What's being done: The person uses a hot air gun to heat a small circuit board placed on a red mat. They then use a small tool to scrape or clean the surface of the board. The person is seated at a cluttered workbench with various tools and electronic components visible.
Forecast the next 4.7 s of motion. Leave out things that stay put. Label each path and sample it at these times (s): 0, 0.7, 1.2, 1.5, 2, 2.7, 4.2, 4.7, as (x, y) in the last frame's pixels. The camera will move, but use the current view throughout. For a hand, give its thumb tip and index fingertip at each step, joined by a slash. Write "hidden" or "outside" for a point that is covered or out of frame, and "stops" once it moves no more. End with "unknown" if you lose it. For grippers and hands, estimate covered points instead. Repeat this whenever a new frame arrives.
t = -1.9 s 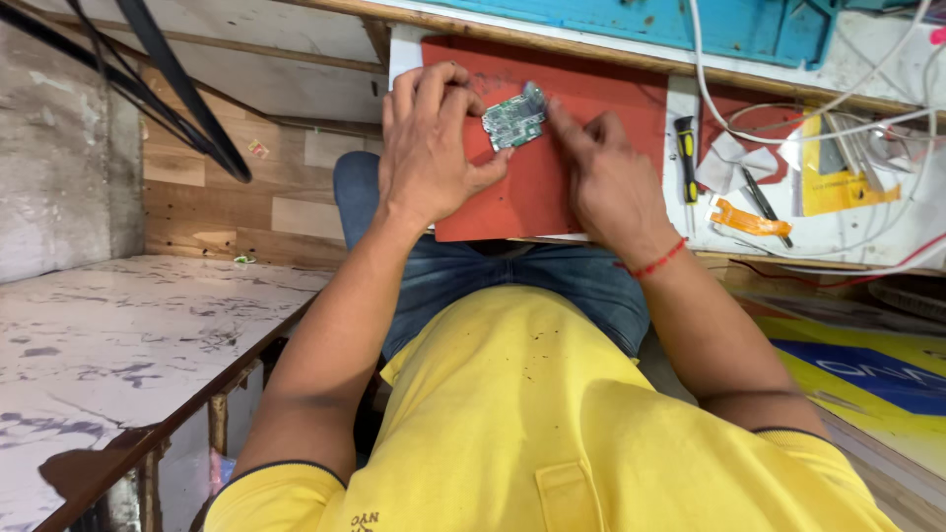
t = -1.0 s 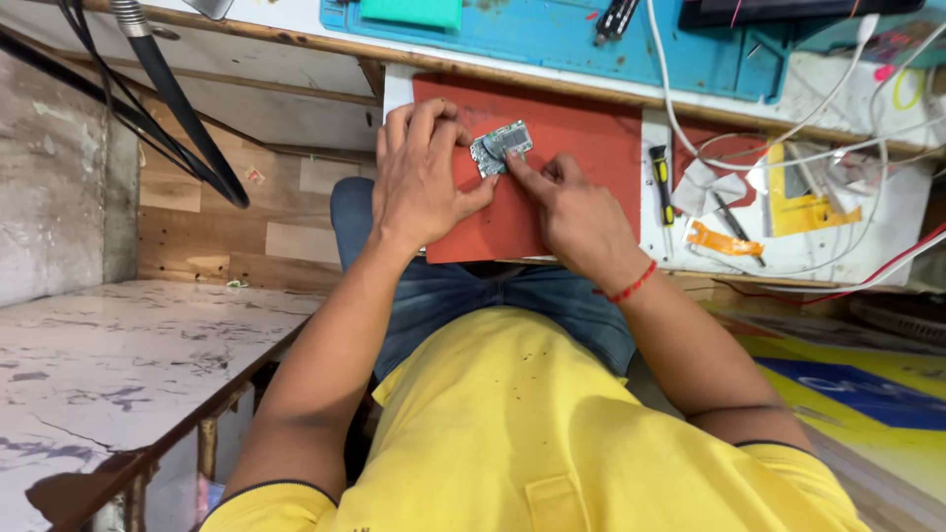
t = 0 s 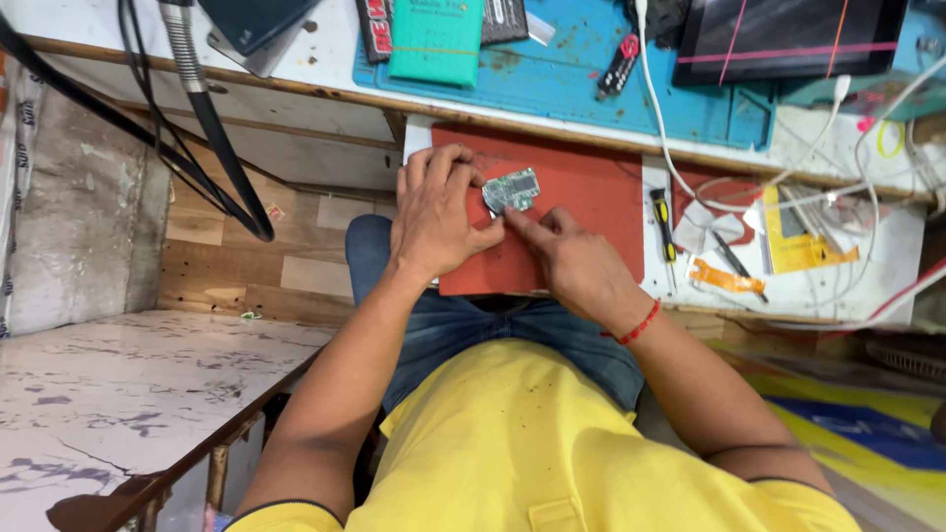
purple toothbrush: (508, 213) (515, 215) (517, 214) (516, 216) (515, 210) (541, 160) hidden (537, 185)
right hand: (548, 245)/(509, 200) (551, 244)/(516, 206) (549, 243)/(518, 209) (547, 242)/(516, 209) (542, 244)/(513, 206) (560, 222)/(550, 181) (811, 162)/(822, 119) (556, 227)/(530, 186)

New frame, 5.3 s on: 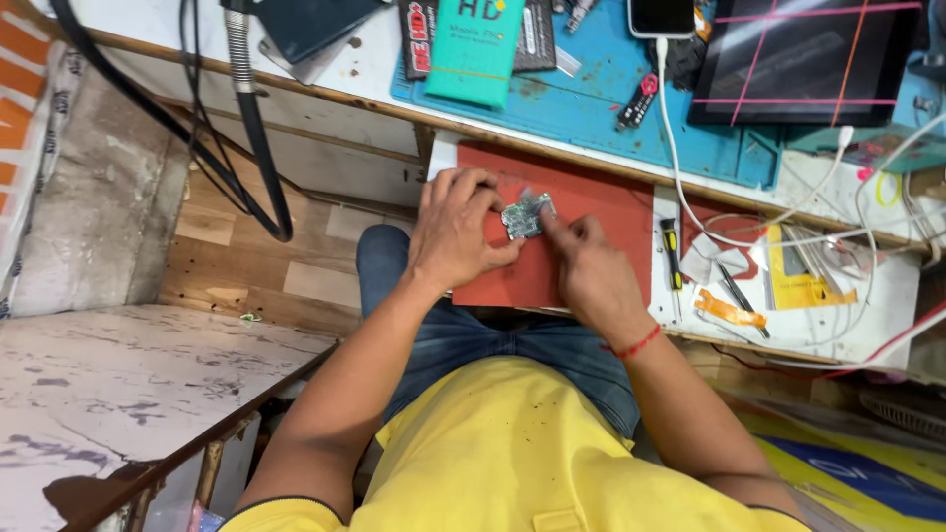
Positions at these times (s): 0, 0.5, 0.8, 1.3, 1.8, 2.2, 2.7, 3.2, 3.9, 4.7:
purple toothbrush: (544, 216) (544, 212) (529, 231) (525, 235) (531, 236) (560, 201) (555, 204) (563, 210) (557, 206) (551, 198)

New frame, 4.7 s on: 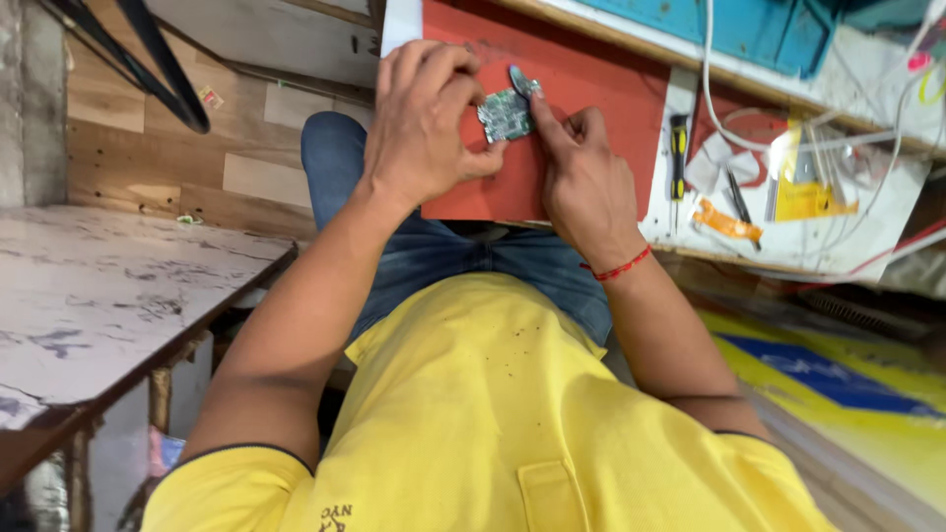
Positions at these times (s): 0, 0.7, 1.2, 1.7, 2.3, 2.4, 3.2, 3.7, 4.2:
purple toothbrush: (534, 100) (544, 109) (539, 106) (541, 102) (519, 156) (550, 114) (522, 134) (536, 115) (519, 139)

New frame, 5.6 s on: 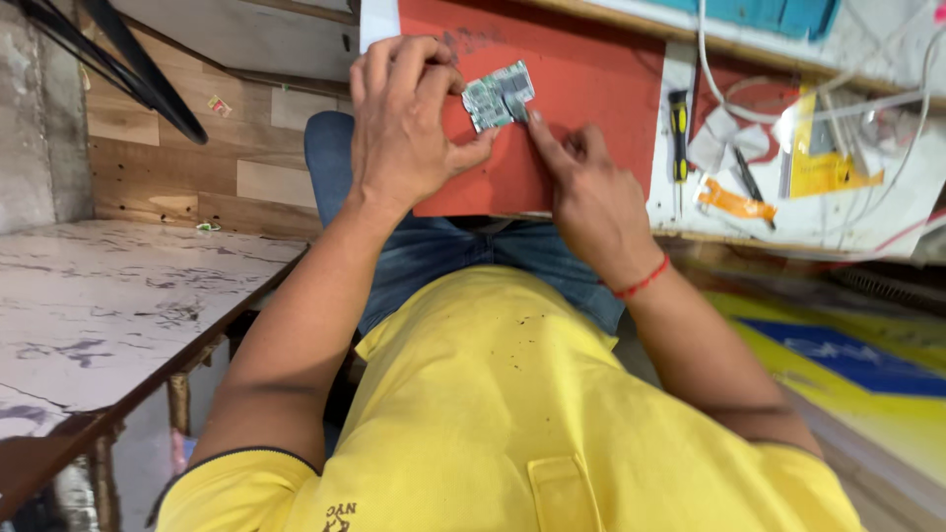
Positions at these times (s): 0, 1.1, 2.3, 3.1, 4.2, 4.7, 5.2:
purple toothbrush: (531, 124) (537, 89) (519, 103) (537, 73) (504, 134) (677, 101) (677, 101)
right hand: (561, 151)/(527, 92) (559, 138)/(529, 84) (552, 148)/(520, 100) (548, 132)/(525, 92) (550, 148)/(517, 103) (582, 188)/(603, 145) (629, 151)/(647, 114)

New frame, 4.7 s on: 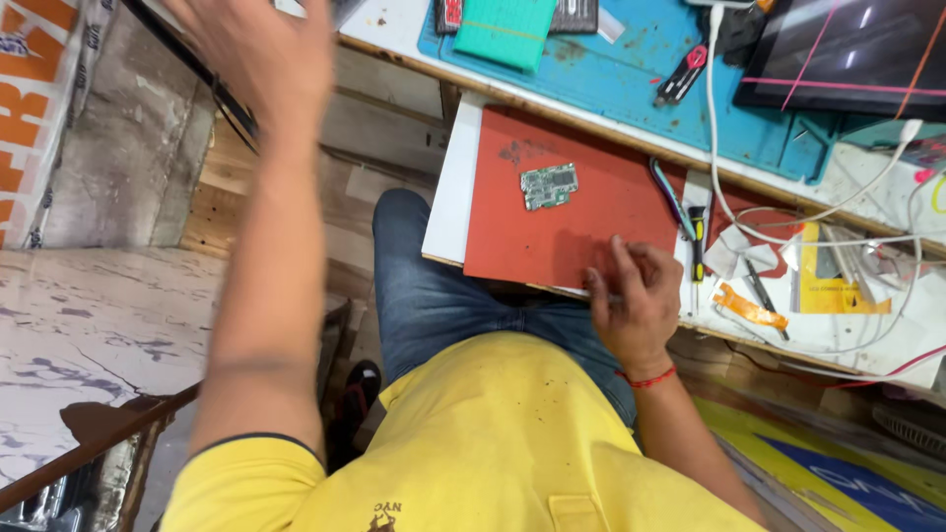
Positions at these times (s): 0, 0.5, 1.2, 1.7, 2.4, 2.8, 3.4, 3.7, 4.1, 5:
small green circuit board: (548, 186) (548, 186) (548, 186) (544, 203) (549, 211) (557, 215) (547, 202) (549, 204) (547, 209) (549, 198)
black hot air gun with hose: hidden outside (507, 245) (447, 226) (471, 249) (477, 237) (459, 227) (471, 235) (467, 234) (455, 234)
right hand: (596, 271)/(617, 240) (637, 248)/(654, 222) (510, 271)/(536, 225) (584, 212)/(576, 189) (590, 224)/(577, 191) (589, 223)/(583, 192) (583, 215)/(575, 187) stops

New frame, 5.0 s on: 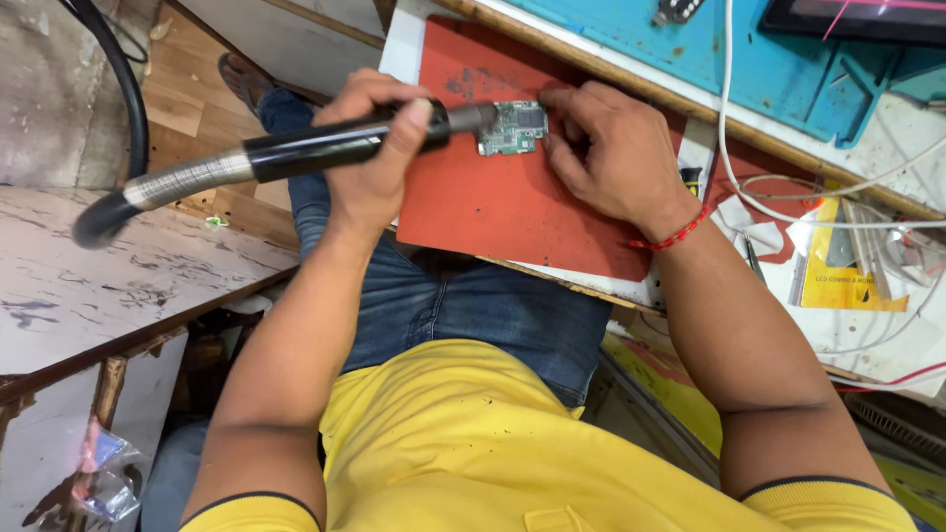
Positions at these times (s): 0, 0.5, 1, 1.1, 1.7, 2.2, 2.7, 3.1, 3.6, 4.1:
black hot air gun with hose: (362, 140) (380, 151) (388, 161) (367, 135) (379, 162) (379, 156) (361, 141) (376, 159) (370, 148) (365, 147)
right hand: (552, 139)/(544, 101) (550, 153)/(540, 117) (545, 154)/(536, 119) (546, 155)/(538, 119) (544, 150)/(537, 109) (542, 154)/(535, 111) (540, 150)/(534, 110) (541, 145)/(535, 103) stops

